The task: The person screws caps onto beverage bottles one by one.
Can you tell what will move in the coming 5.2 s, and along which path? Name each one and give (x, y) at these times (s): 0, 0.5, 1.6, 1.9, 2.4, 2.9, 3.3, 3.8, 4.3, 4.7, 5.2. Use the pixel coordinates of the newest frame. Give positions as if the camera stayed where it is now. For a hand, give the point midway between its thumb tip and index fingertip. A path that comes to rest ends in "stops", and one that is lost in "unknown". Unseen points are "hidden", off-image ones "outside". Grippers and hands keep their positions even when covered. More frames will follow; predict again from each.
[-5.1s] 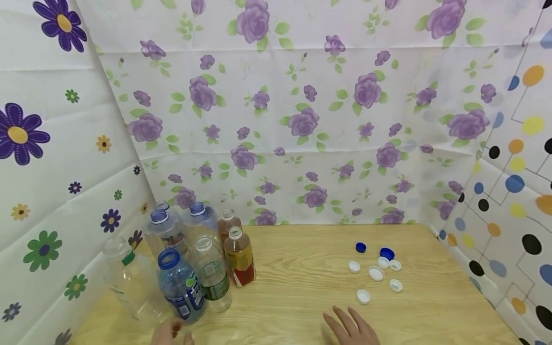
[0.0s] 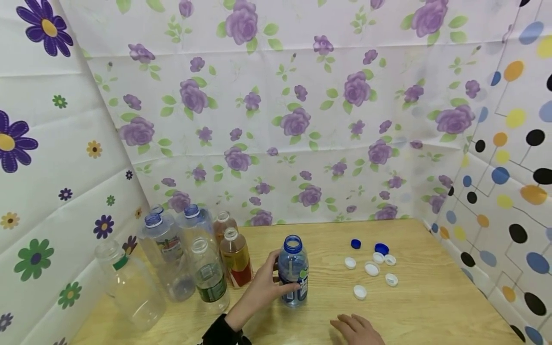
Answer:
large blue bottle cap: (381, 248) (381, 248) hidden hidden hidden (372, 233) (363, 225) (336, 227) (312, 231) (295, 238) (292, 240)
right hand: (325, 325) (346, 276) (367, 246) (371, 247) (373, 247) (366, 237) (355, 224) (326, 223) (304, 230) (291, 239) (288, 244)

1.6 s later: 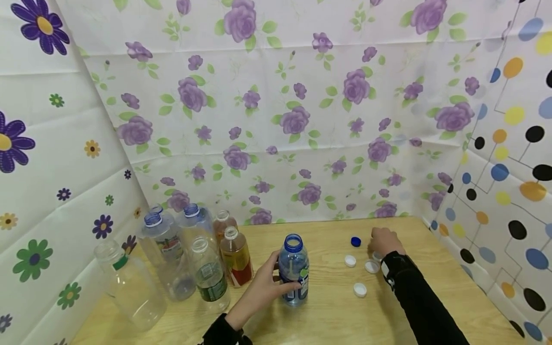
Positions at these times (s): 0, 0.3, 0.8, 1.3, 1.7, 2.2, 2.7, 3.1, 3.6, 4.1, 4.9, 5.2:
large blue bottle cap: hidden hidden hidden (372, 231) (363, 223) (336, 225) (313, 229) (296, 237) (293, 239) stops
right hand: (366, 244) (370, 245) (373, 244) (366, 235) (355, 222) (326, 222) (304, 228) (292, 238) (288, 243) stops

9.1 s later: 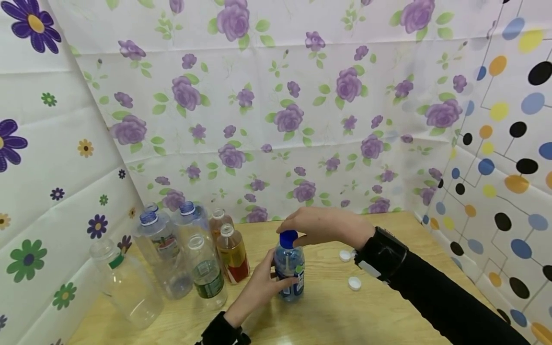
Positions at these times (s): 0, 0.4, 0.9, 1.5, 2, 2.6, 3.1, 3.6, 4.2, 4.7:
right hand: (283, 239) (282, 240) (283, 236) (282, 241) (282, 242) (282, 243) (280, 241) (295, 239) (311, 284) (311, 292)

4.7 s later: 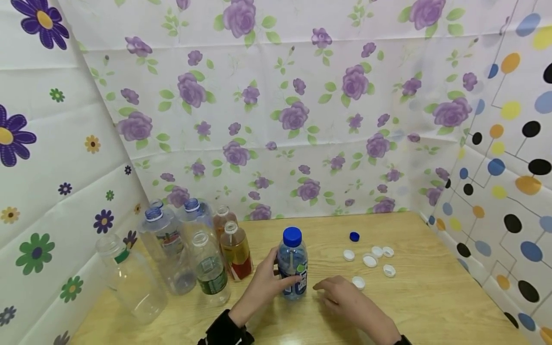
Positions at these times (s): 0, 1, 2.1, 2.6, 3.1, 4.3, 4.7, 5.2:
blue plastic bottle with dark blue label: (293, 266) (289, 227) (291, 224) stops
large blue bottle cap: (292, 236) (288, 198) stops
clear bottle with green neck band: (133, 280) (133, 280) (133, 280) (133, 280) (133, 280) (133, 277) (143, 290) (218, 314)
left hand: (290, 256) (286, 219) (285, 225) (279, 275) (189, 285) (131, 268) (147, 276) (220, 298)
right hand: (314, 291) (313, 295) (312, 295) (313, 297) (313, 299) stops

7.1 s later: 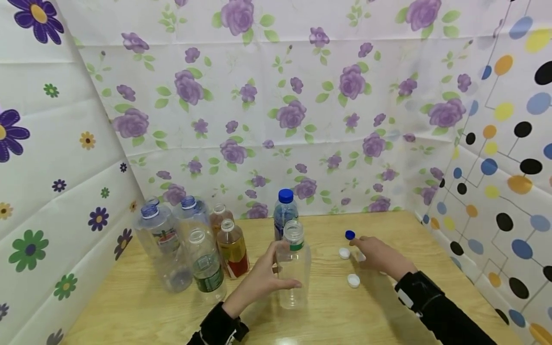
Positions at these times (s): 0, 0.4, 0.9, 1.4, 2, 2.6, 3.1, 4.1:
white bottle cap: (361, 257) (364, 258) (361, 257) (343, 237) (302, 215) (292, 220) (293, 224) (293, 227)
right hand: (349, 254) (356, 257) (354, 255) (334, 237) (297, 216) (290, 224) (291, 230) (287, 228)

